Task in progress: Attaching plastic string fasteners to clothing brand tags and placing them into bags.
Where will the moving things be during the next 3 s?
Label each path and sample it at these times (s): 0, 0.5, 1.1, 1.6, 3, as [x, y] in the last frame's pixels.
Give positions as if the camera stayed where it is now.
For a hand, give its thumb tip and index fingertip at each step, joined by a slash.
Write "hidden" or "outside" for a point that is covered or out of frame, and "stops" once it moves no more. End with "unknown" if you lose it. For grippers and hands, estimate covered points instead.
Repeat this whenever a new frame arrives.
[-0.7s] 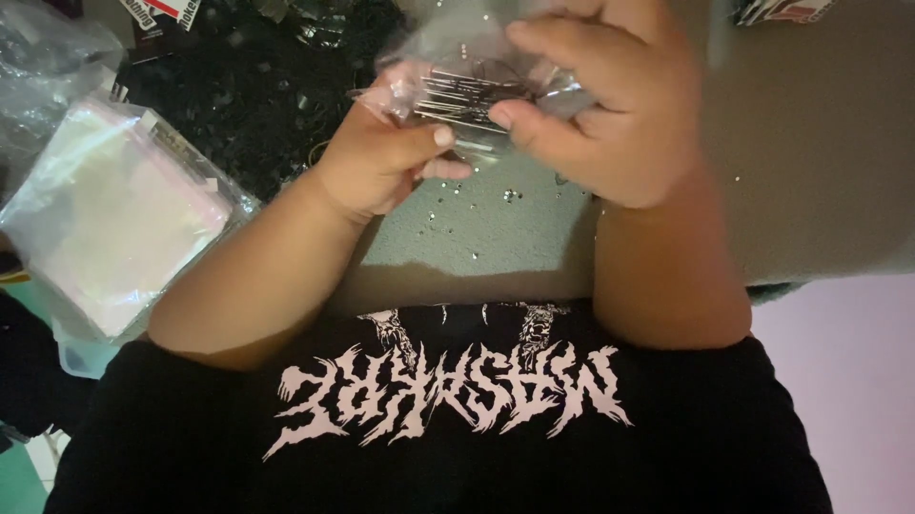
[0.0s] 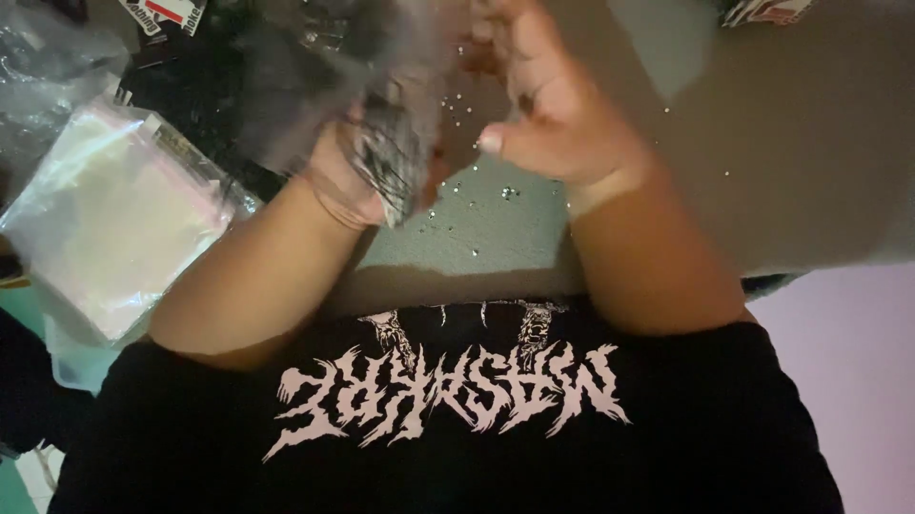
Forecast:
clear plastic bag of clothing tags: [386, 143] [458, 83] [444, 59] [439, 98] [752, 22]
left hand: [377, 149]/[428, 74] [308, 73]/[413, 33] [434, 77]/[420, 23] [392, 58]/[401, 52] [413, 105]/[390, 33]
right hand: [479, 130]/[473, 2] [482, 86]/[490, 26] [469, 75]/[468, 31] [439, 115]/[442, 50] [795, 15]/outside

